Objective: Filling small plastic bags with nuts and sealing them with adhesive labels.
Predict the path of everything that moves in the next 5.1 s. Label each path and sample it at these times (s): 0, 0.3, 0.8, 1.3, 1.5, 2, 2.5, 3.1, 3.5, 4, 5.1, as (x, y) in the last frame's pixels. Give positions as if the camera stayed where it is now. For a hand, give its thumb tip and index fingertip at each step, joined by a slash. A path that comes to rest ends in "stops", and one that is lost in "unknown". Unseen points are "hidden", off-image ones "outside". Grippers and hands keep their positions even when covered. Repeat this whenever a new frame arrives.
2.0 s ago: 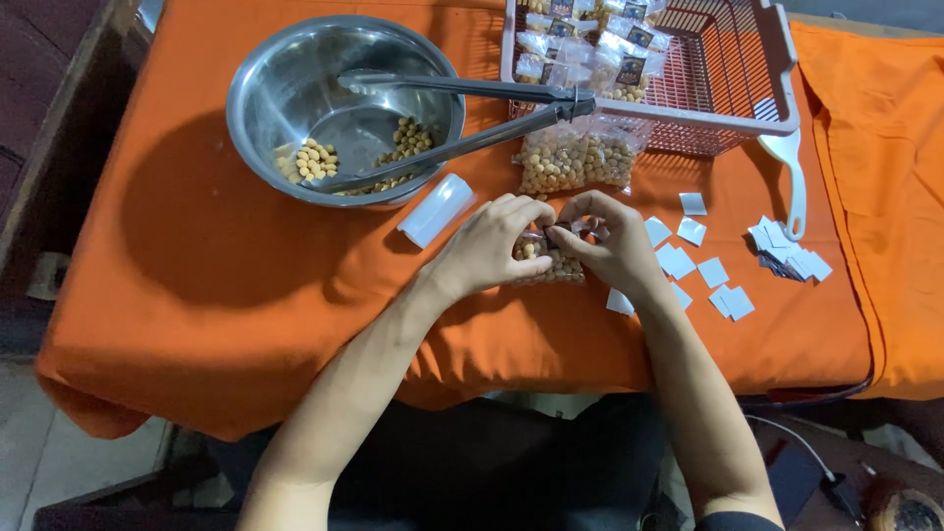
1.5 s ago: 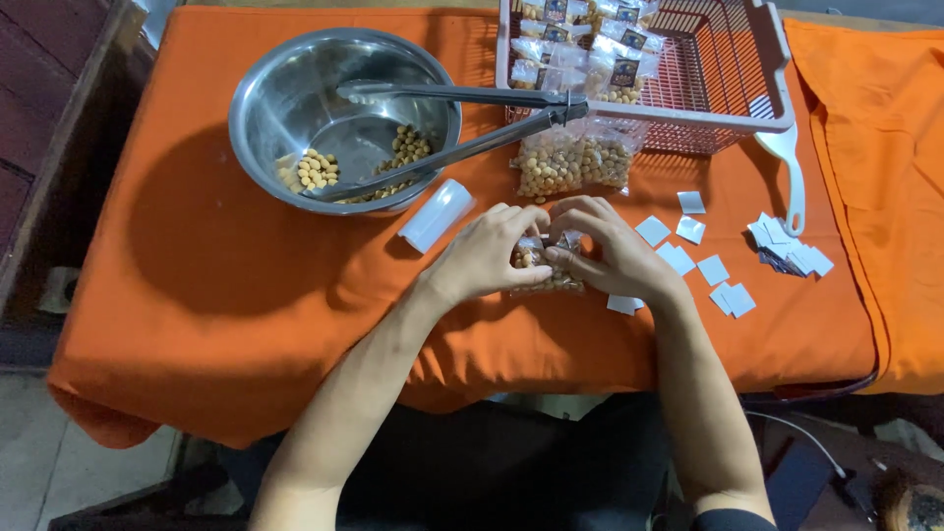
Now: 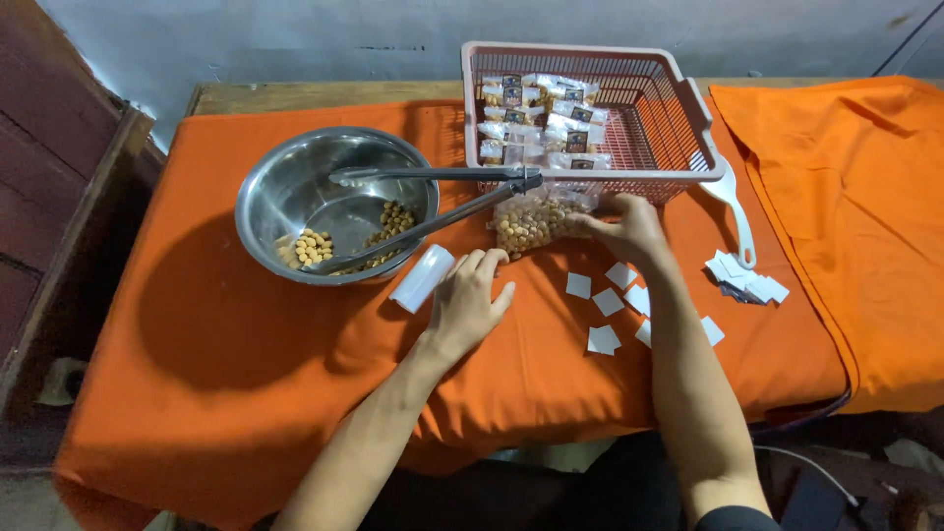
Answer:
clear plastic bag of nuts: (577, 217) (588, 225) (589, 245) (521, 303) (526, 317) (529, 327) (529, 321) (531, 323) (530, 303) (511, 305) (517, 318)
left hand: (510, 288)/(504, 265) (518, 281)/(510, 261) (538, 288)/(520, 251) (542, 300)/(524, 304) (549, 322)/(543, 304) (554, 324)/(553, 315) (555, 323)/(547, 311) (558, 332)/(550, 318) (561, 319)/(558, 305) (528, 261)/(539, 258) (520, 264)/(520, 250)
right hand: (568, 220)/(586, 210) (606, 221)/(612, 220) (593, 245)/(587, 222) (519, 284)/(519, 264) (590, 196)/(584, 191) (565, 260)/(553, 206) (525, 313)/(512, 213) (528, 278)/(524, 230) (538, 284)/(536, 209) (541, 350)/(490, 363) (546, 254)/(548, 252)

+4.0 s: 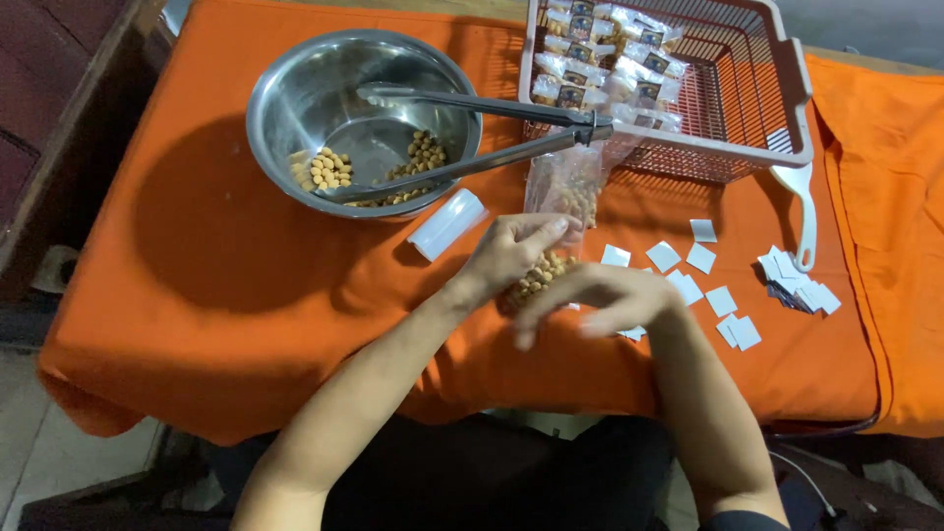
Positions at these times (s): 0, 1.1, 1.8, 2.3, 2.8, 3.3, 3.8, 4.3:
left hand: (573, 223)/(585, 222) (564, 225)/(564, 209) (531, 226)/(552, 222) (533, 231)/(552, 211) (549, 237)/(546, 220) (540, 236)/(547, 217) (540, 231)/(548, 212) (546, 239)/(554, 212)
right hand: (583, 330)/(517, 332) (593, 217)/(594, 216) (578, 252)/(575, 232) (585, 252)/(587, 236) (582, 250)/(573, 244) (587, 253)/(580, 237) (565, 260)/(556, 222) (566, 271)/(559, 229)

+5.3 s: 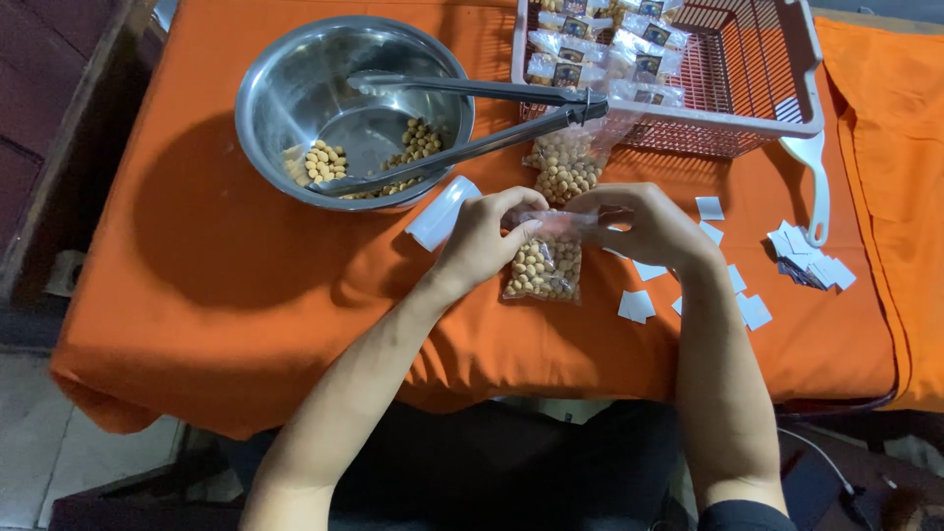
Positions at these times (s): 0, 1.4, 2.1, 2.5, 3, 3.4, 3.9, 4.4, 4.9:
dark printed adhesive label: hidden hidden hidden hidden hidden hidden (779, 250) (731, 284) (728, 284)
left hand: (539, 222)/(547, 204) (540, 229)/(547, 206) (558, 230)/(563, 223) (561, 233)/(562, 226) stops
right hand: (570, 237)/(565, 217) (577, 242)/(566, 222) (584, 244)/(577, 236) (634, 194)/(634, 187) (800, 296)/(804, 282) (797, 275)/(819, 261) (791, 256)/(788, 252) (762, 270)/(752, 258) (731, 295)/(746, 273)

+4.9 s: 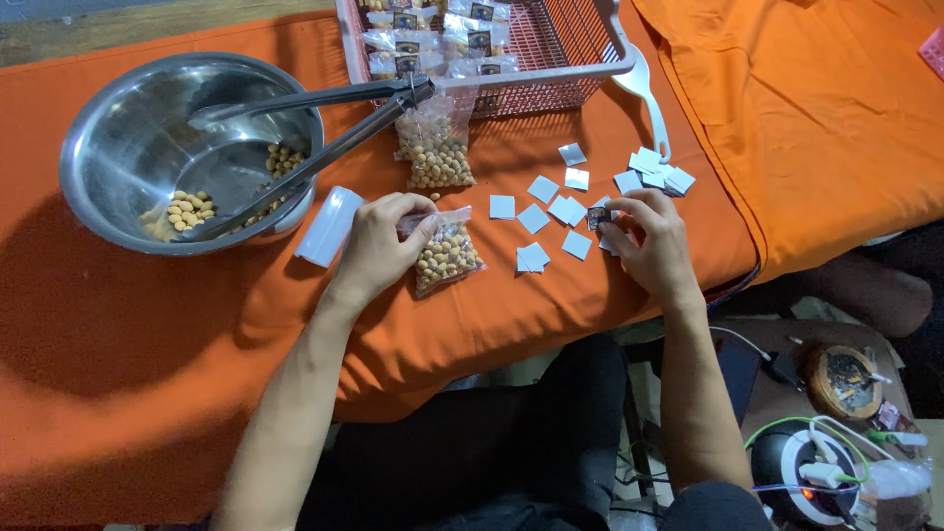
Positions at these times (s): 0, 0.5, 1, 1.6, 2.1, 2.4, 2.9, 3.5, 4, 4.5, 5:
dark printed adhesive label: (599, 217) (596, 217) (595, 218) (678, 209) (688, 215) (659, 233) hidden hidden (660, 231) stops
right hand: (604, 225)/(609, 203) (608, 210)/(605, 205) (605, 209)/(606, 207) (684, 217)/(690, 211) (671, 209)/(678, 198) (641, 227)/(648, 223) (651, 219)/(644, 221) (578, 225)/(590, 202) (593, 202)/(585, 184) (548, 231)/(556, 219) (649, 205)/(645, 187)

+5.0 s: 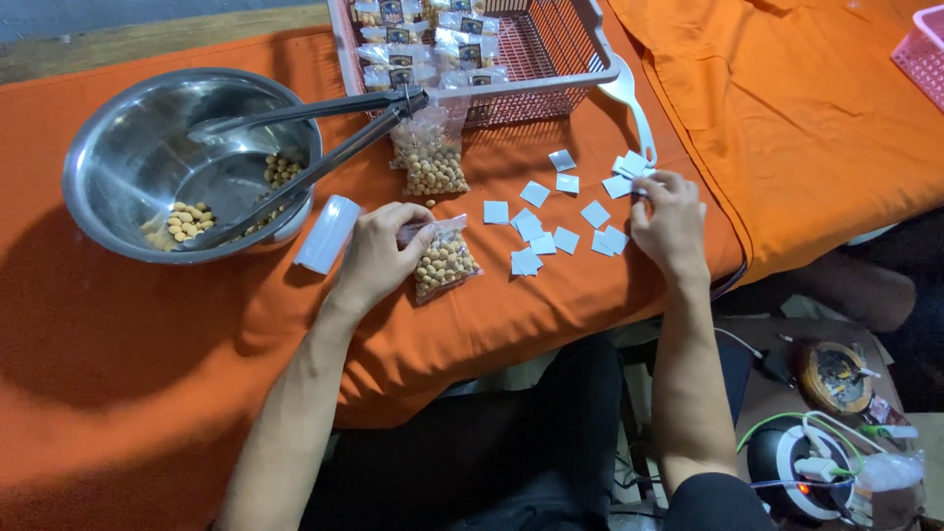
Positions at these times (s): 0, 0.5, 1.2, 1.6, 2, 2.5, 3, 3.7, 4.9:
right hand: (637, 206)/(633, 189) (652, 213)/(649, 194) (631, 210)/(632, 203) (627, 221)/(638, 198) (588, 259)/(597, 217) (601, 224)/(598, 201) (621, 212)/(616, 177) (611, 223)/(617, 201) (607, 223)/(611, 201)

